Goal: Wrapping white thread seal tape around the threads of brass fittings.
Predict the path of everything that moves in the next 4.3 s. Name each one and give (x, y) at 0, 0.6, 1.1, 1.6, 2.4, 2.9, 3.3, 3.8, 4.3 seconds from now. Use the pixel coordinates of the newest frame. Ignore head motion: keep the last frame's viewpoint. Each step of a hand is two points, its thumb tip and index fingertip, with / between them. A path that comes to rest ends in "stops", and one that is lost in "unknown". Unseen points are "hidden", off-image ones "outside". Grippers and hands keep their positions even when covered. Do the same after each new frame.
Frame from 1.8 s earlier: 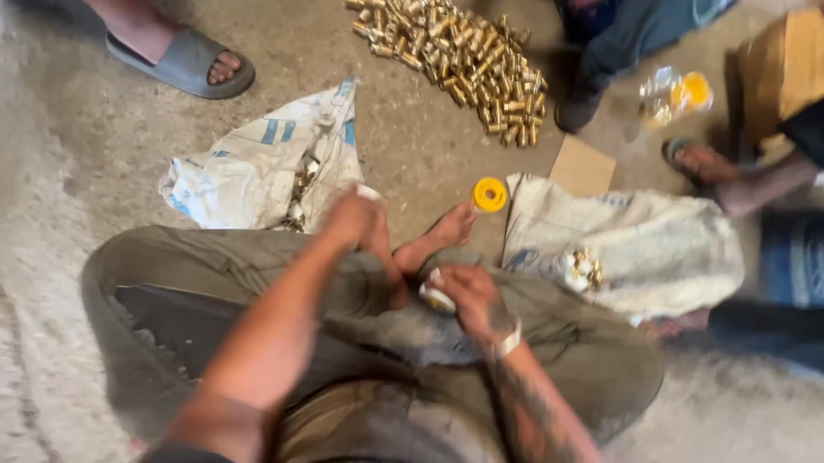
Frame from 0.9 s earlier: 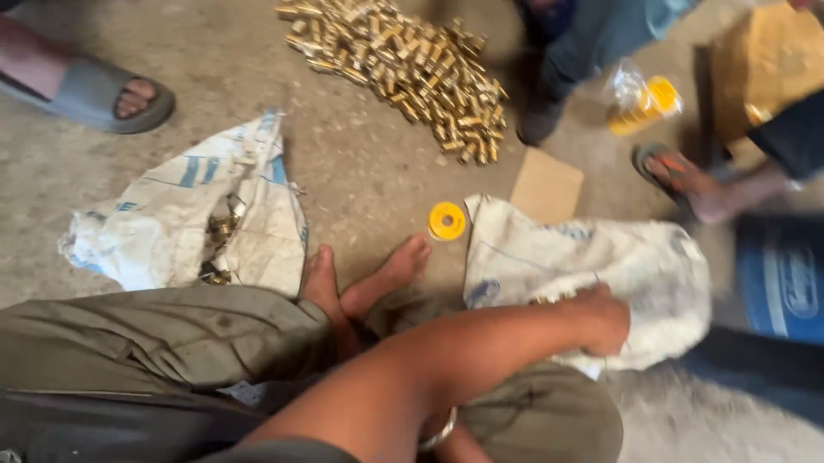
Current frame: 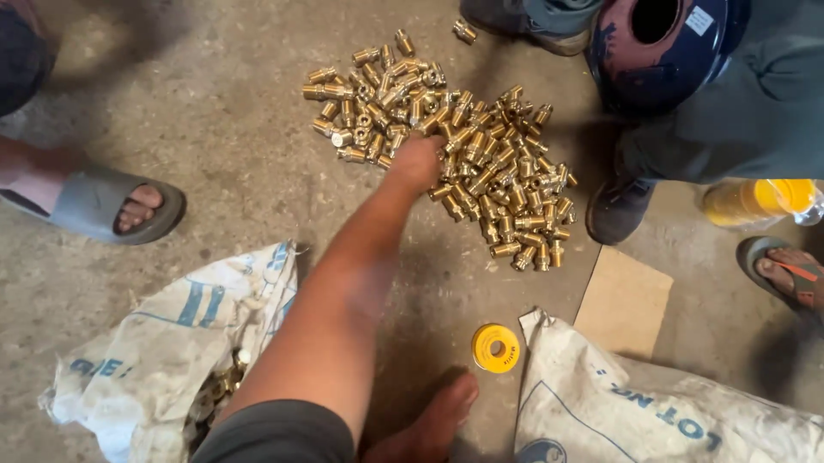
brass fitting: hidden (381, 257) outside outside outside outside outside outside outside
left hand: (430, 163)/(437, 139) (370, 241)/(377, 237) outside outside outside outside outside outside outside

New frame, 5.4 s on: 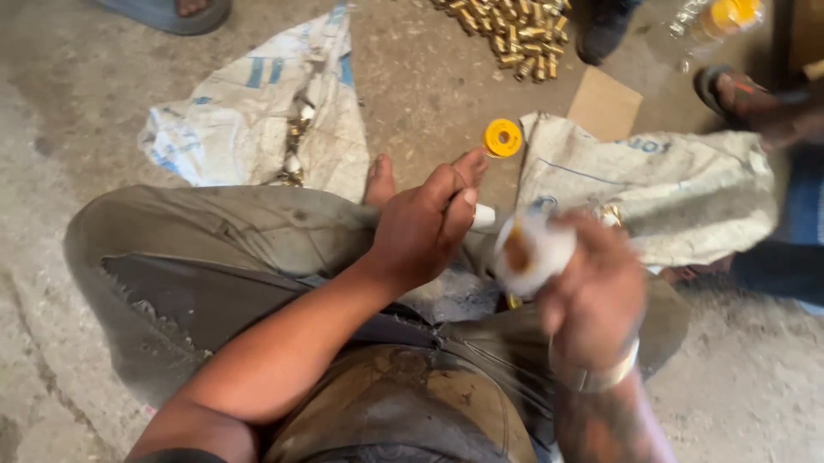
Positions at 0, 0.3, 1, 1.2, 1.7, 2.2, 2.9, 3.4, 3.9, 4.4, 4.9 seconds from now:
white thread seal tape roll: (530, 252) (502, 260) (448, 276) (524, 254) (481, 290) (457, 286) (470, 285) (490, 208) (461, 236) (442, 255) (439, 256)
brass fitting: (479, 216) (486, 229) (480, 212) (480, 217) (466, 217) (462, 214) (474, 229) (474, 245) (440, 252) (435, 229) (424, 233)
left hand: (469, 196)/(475, 174) (473, 202)/(478, 165) (472, 190)/(484, 174) (471, 200)/(483, 170) (459, 194)/(473, 168) (453, 194)/(455, 189) (466, 203)/(474, 187) (463, 222)/(476, 181) (450, 270)/(446, 211) (440, 246)/(458, 199) (441, 252)/(445, 217)
right hand: (543, 267)/(549, 211) (470, 244)/(468, 211) (453, 297)/(457, 249) (537, 267)/(535, 215) (499, 312)/(509, 253) (466, 310)/(485, 240) (484, 315)/(508, 248) (482, 248)/(497, 188) (444, 268)/(438, 237) (439, 243)/(436, 253) (434, 240)/(429, 238)

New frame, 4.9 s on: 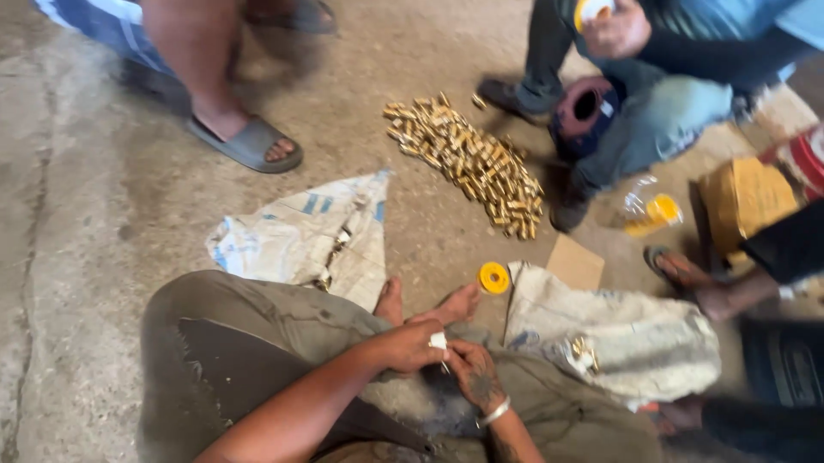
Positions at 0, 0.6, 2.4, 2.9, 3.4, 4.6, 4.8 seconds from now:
white thread seal tape roll: (445, 367) (446, 368) hidden hidden (443, 395) (473, 322) (471, 323)
brass fitting: hidden hidden hidden (405, 140) (417, 217) (456, 347) (464, 354)
left hand: (450, 360)/(456, 329) (439, 338)/(430, 319) (413, 161)/(406, 149) (413, 144)/(404, 136) (403, 200)/(414, 208) (463, 361)/(480, 328) (462, 358)/(478, 346)

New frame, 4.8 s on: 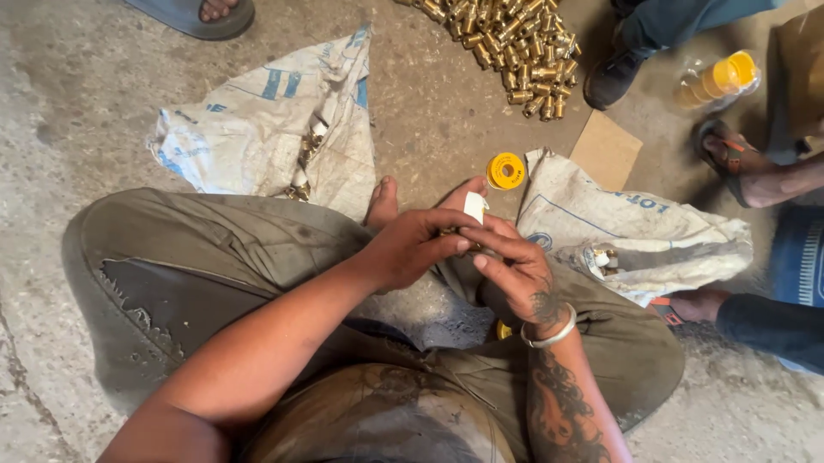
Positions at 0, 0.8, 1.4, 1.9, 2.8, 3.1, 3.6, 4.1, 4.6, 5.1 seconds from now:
white thread seal tape roll: (474, 207) (488, 254) (506, 195) (457, 269) (505, 279) (478, 214) (514, 193) (545, 199) (516, 246) (467, 228)
brass fitting: (466, 242) (465, 207) (468, 245) (460, 210) (462, 221) (478, 255) (480, 261) (478, 255) (473, 254) (468, 253)
left hand: (464, 246)/(482, 231) (454, 210)/(465, 202) (481, 250)/(485, 249) (473, 213)/(463, 200) (458, 204)/(466, 193) (468, 231)/(476, 189) (469, 237)/(480, 190) (472, 233)/(488, 200) (461, 230)/(479, 195) (459, 257)/(467, 202)
right hand: (482, 259)/(468, 232) (505, 261)/(503, 219) (498, 225)/(532, 168) (456, 292)/(485, 228) (522, 302)/(525, 249) (468, 254)/(471, 216) (510, 231)/(510, 191) (558, 226)/(548, 186) (539, 260)/(529, 233) (460, 261)/(474, 207)

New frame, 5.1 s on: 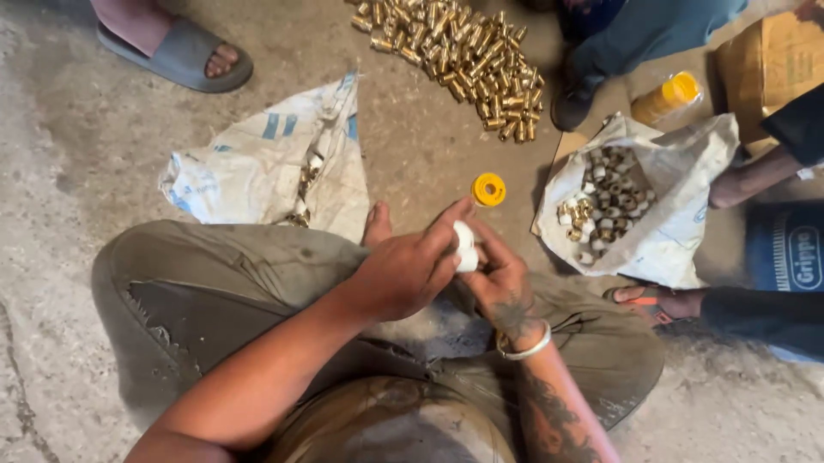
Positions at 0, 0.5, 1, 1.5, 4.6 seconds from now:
white thread seal tape roll: (462, 238) (433, 280) (438, 285) (477, 260) (445, 264)
brass fitting: (463, 258) (425, 264) (429, 260) (467, 237) hidden
left hand: (455, 262)/(461, 212) (426, 277)/(444, 246) (442, 279)/(467, 221) (483, 242)/(478, 226) (464, 184)/(468, 185)
right hand: (457, 269)/(469, 218) (430, 273)/(424, 255) (433, 271)/(431, 276) (481, 247)/(470, 245) (468, 265)/(459, 264)

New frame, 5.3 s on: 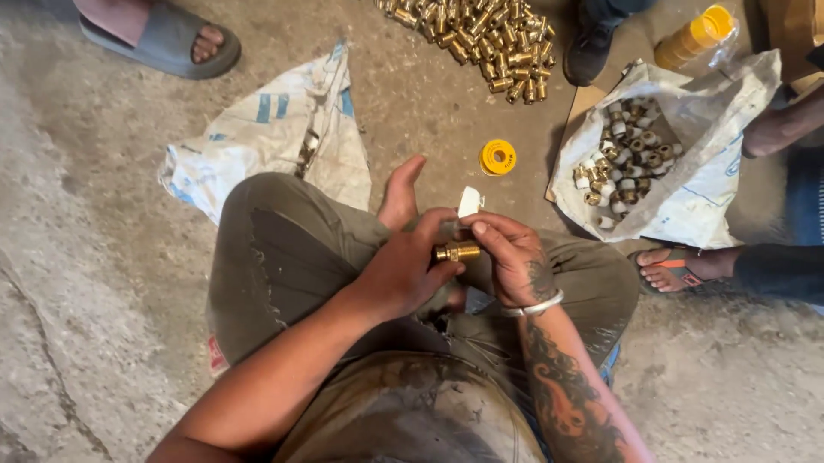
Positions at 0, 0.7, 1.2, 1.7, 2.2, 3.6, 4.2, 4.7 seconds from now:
white thread seal tape roll: (470, 205) (473, 209) (463, 254) (497, 194) (498, 183) (494, 187) (516, 198) (517, 278)
brass fitting: (457, 251) (457, 243) (457, 210) (470, 243) (463, 251) (479, 248) (495, 258) (481, 233)
left hand: (459, 267)/(454, 217) (456, 257)/(474, 234) (448, 215)/(457, 198) (461, 240)/(478, 246) (472, 248)/(472, 251) (467, 231)/(467, 239) (485, 237)/(483, 248) (468, 215)/(464, 220)
right hand: (482, 229)/(469, 222) (479, 275)/(472, 236) (461, 275)/(477, 213) (507, 213)/(502, 162) (480, 210)/(523, 158) (492, 223)/(489, 181) (526, 232)/(515, 193) (540, 299)/(540, 268)

